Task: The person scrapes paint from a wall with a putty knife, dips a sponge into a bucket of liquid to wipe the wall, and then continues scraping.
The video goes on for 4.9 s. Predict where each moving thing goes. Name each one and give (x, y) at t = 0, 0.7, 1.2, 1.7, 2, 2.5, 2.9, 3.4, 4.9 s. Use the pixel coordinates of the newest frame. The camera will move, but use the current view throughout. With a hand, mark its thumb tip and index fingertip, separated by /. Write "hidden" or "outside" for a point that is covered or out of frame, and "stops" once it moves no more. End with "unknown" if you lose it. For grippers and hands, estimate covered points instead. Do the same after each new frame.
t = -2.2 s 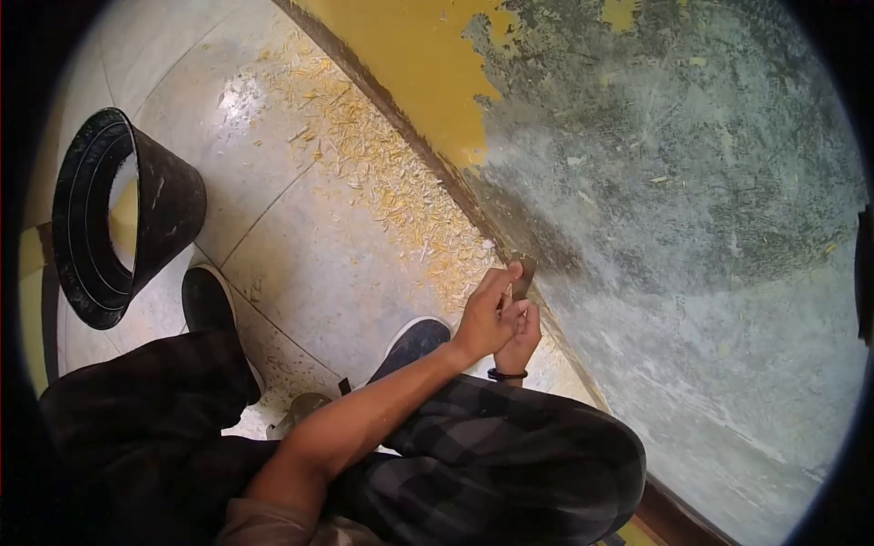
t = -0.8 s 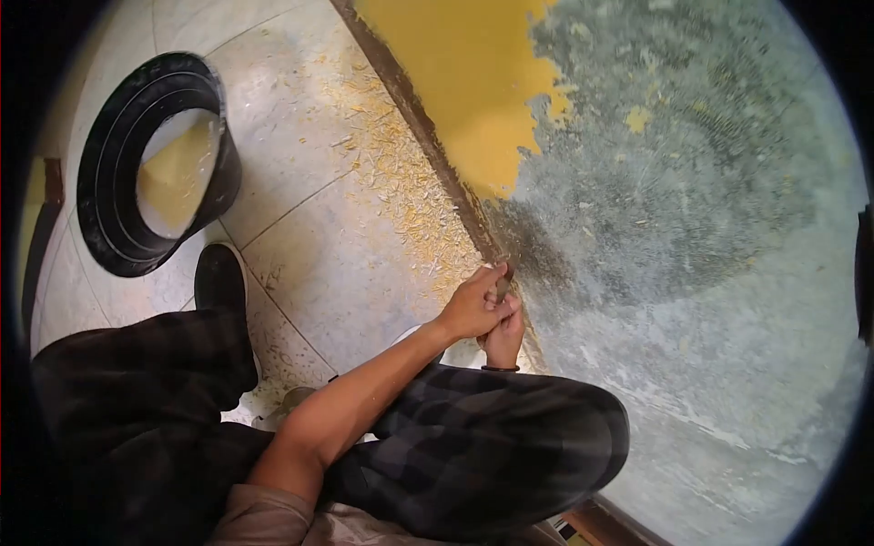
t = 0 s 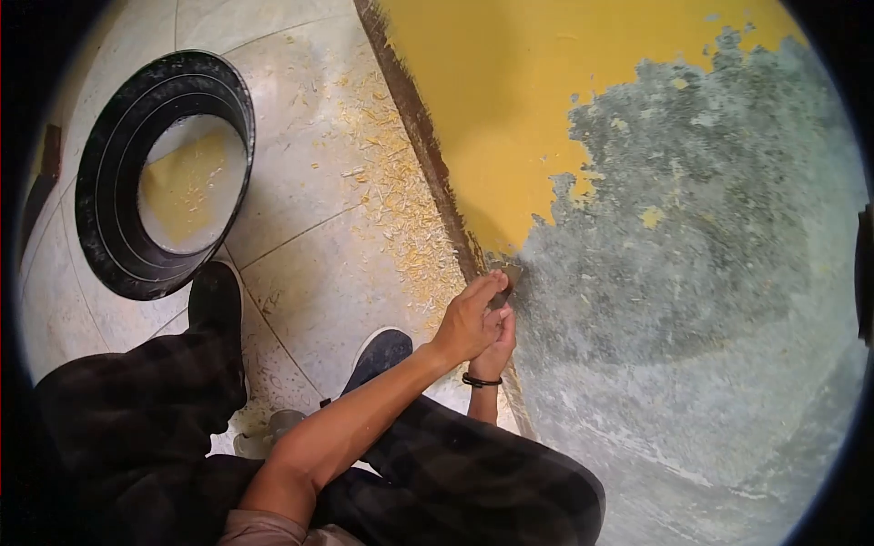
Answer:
metal putty knife: (500, 295) (500, 291) (499, 292) (503, 288) (501, 285) (505, 280) (499, 279) (494, 258) (486, 272)
left hand: (500, 312)/(503, 284) (493, 301)/(503, 277) (503, 307)/(504, 280) (501, 301)/(503, 275) (502, 301)/(503, 273) (501, 297)/(506, 269) (494, 295)/(499, 268) (490, 280)/(496, 252) (484, 285)/(487, 261)
right hand: (489, 316)/(493, 302) (484, 306)/(486, 309) (493, 308)/(492, 303) (493, 305)/(495, 309) (489, 303)/(492, 307) (489, 298)/(494, 304) (482, 301)/(487, 304) (479, 285)/(483, 288) (469, 293)/(477, 298)

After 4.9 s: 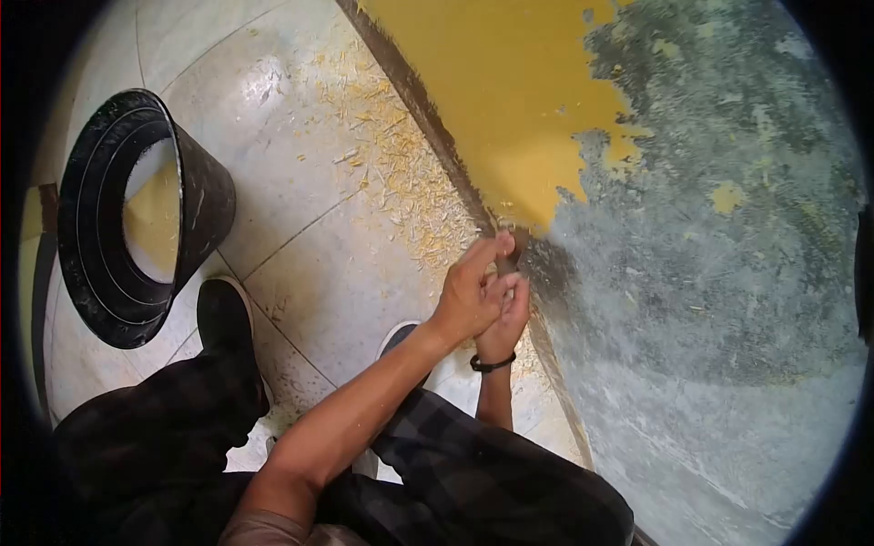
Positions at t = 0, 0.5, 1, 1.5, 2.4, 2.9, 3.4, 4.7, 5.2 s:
metal putty knife: (509, 258) (523, 264) (509, 251) (518, 256) (520, 295) (82, 219) (116, 229) (692, 321) (794, 226)
yellow sponge: (153, 217) (153, 217) (153, 217) (153, 217) (153, 217) (130, 225) hidden (143, 214) (143, 214)
left hand: (507, 275)/(508, 245) (514, 281)/(517, 249) (508, 269)/(511, 238) (513, 270)/(514, 239) (411, 220)/(419, 216) (88, 278)/(112, 280) (75, 249)/(89, 232) (601, 470)/(642, 336) (784, 357)/(790, 210)
right hand: (490, 285)/(501, 289) (496, 277)/(503, 279) (486, 280)/(497, 278) (492, 273)/(500, 274) (520, 369)/(534, 310) (95, 227)/(99, 197) (120, 225)/(132, 196) (675, 410)/(699, 333) (746, 337)/(766, 259)

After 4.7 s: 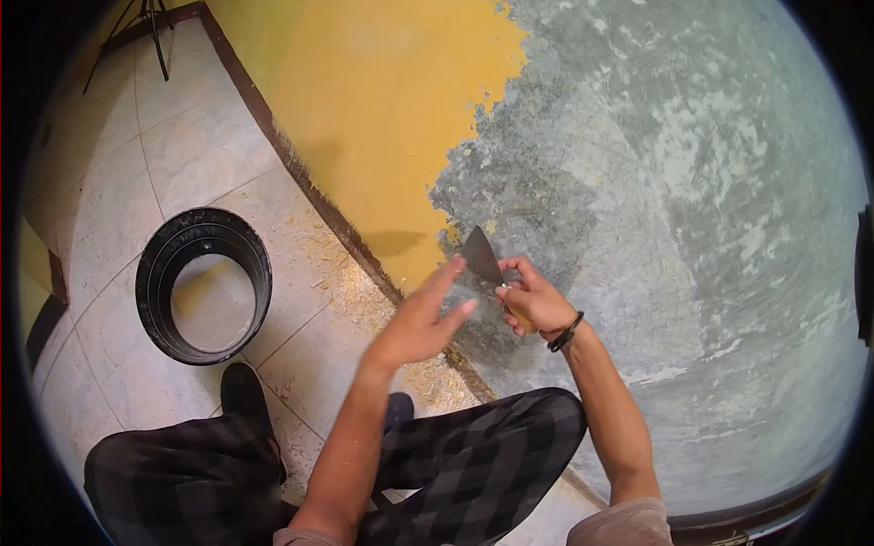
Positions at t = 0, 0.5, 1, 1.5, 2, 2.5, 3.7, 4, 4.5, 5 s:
metal putty knife: (483, 262) (495, 215) (481, 259) (464, 250) (458, 252) (459, 254) (472, 251) (478, 254) (474, 246) (473, 239)
left hand: (469, 303)/(457, 264) (502, 242)/(491, 212) (483, 281)/(480, 254) (464, 267)/(463, 250) (459, 259)/(455, 246) (462, 259)/(456, 249) (485, 275)/(459, 238) (492, 279)/(465, 243) (495, 277)/(463, 238) (500, 277)/(463, 234)
right hand: (499, 292)/(496, 269) (504, 254)/(502, 231) (484, 291)/(488, 271) (473, 278)/(473, 264) (464, 273)/(464, 262) (465, 267)/(463, 262) (468, 283)/(477, 269) (473, 286)/(481, 272) (472, 283)/(483, 271) (474, 277)/(484, 267)

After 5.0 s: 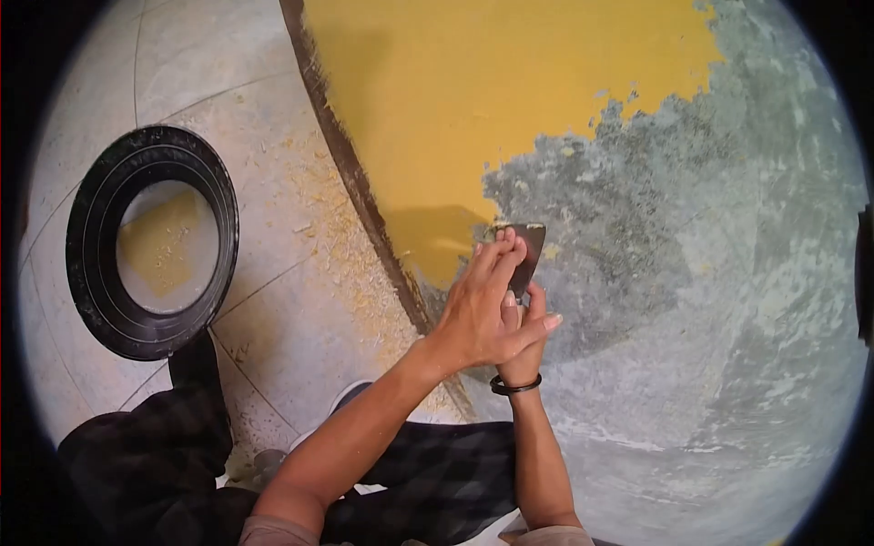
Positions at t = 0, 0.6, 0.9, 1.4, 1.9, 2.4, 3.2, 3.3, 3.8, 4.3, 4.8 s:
metal putty knife: (526, 261) (520, 253) (510, 259) (512, 243) (515, 246) (512, 244) (502, 252) (505, 262) (492, 242) (492, 237) (496, 250)
left hand: (549, 331)/(519, 255) (540, 315)/(514, 243) (533, 323)/(505, 244) (535, 310)/(507, 230) (527, 303)/(511, 228) (534, 307)/(505, 232) (519, 308)/(495, 243) (516, 309)/(496, 243) (508, 300)/(486, 231) (507, 283)/(488, 226) (500, 286)/(490, 227)
right hand: (508, 305)/(521, 290) (501, 300)/(512, 284) (494, 299)/(503, 283) (493, 287)/(506, 270) (495, 278)/(506, 263) (492, 283)/(501, 268) (489, 293)/(498, 278) (487, 299)/(496, 282) (474, 288)/(482, 276) (478, 276)/(488, 263) (476, 274)/(485, 256)

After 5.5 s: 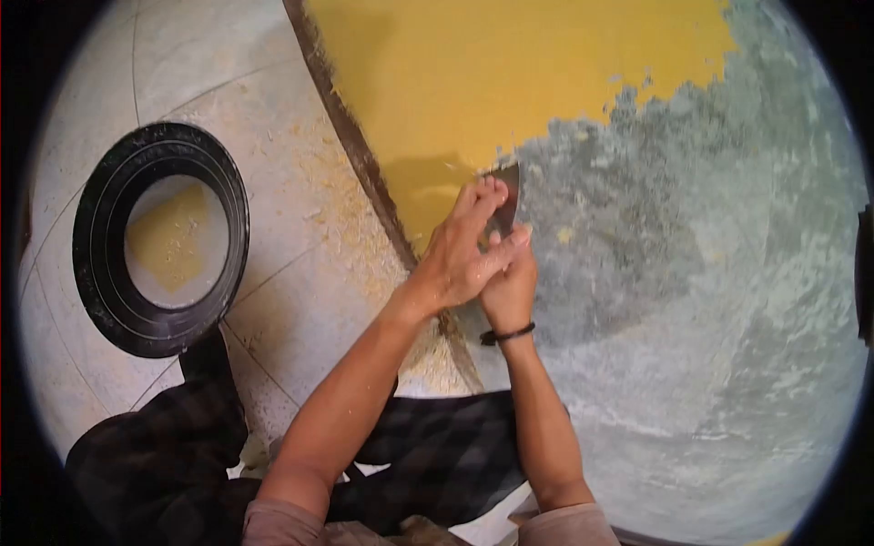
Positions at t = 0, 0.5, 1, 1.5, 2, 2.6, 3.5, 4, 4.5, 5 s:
metal putty knife: (505, 202) (503, 227) (512, 222) (476, 252) (502, 280) (500, 280) (502, 280) (488, 244) (486, 242) (497, 271)
left hand: (518, 247)/(505, 197) (513, 260)/(497, 210) (519, 245)/(501, 200) (474, 276)/(477, 242) (513, 322)/(499, 270) (514, 323)/(497, 268) (513, 322)/(498, 269) (498, 284)/(487, 233) (499, 276)/(486, 225) (500, 303)/(492, 254)
right hand: (492, 249)/(500, 230) (488, 256)/(494, 250) (495, 242)/(497, 230) (477, 284)/(482, 269) (485, 302)/(500, 287) (484, 301)/(490, 287) (486, 303)/(495, 289) (472, 273)/(488, 255) (474, 263)/(485, 240) (481, 292)/(491, 274)

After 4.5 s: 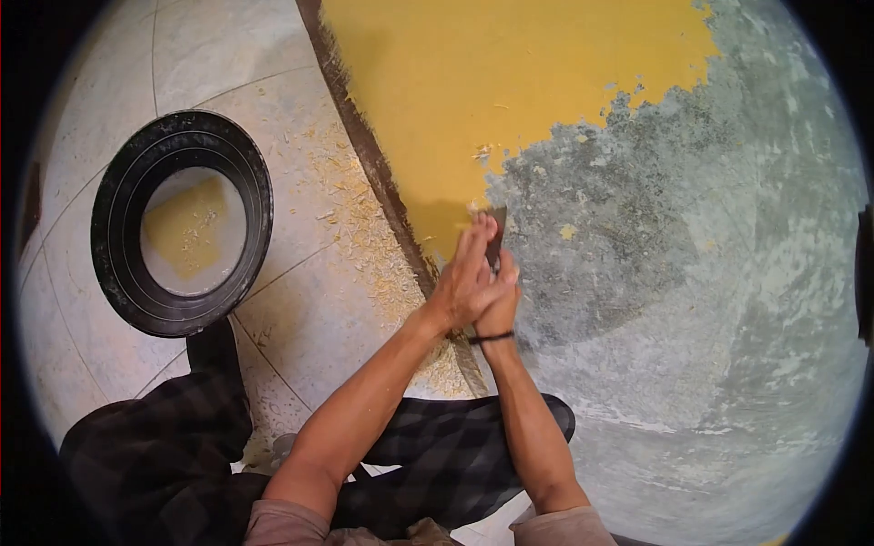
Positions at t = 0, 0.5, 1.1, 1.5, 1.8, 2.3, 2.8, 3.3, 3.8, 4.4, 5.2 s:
metal putty knife: (494, 239) (504, 266) (491, 209) (510, 270) (493, 219) (508, 248) (514, 257) (509, 246) (497, 209) (511, 227) (532, 257)
left hand: (507, 269)/(494, 223) (508, 295)/(500, 251) (501, 253)/(488, 208) (515, 305)/(509, 256) (504, 254)/(491, 208) (517, 280)/(507, 236) (526, 296)/(510, 240) (517, 278)/(508, 231) (508, 245)/(493, 200) (522, 270)/(509, 219) (544, 306)/(532, 246)
right hand: (483, 259)/(493, 238) (489, 287)/(498, 271) (479, 242)/(490, 226) (497, 290)/(507, 277) (486, 251)/(498, 235) (494, 269)/(504, 252) (501, 282)/(510, 270) (493, 272)/(503, 258) (488, 239)/(497, 227) (500, 259)/(511, 245) (520, 286)/(529, 274)

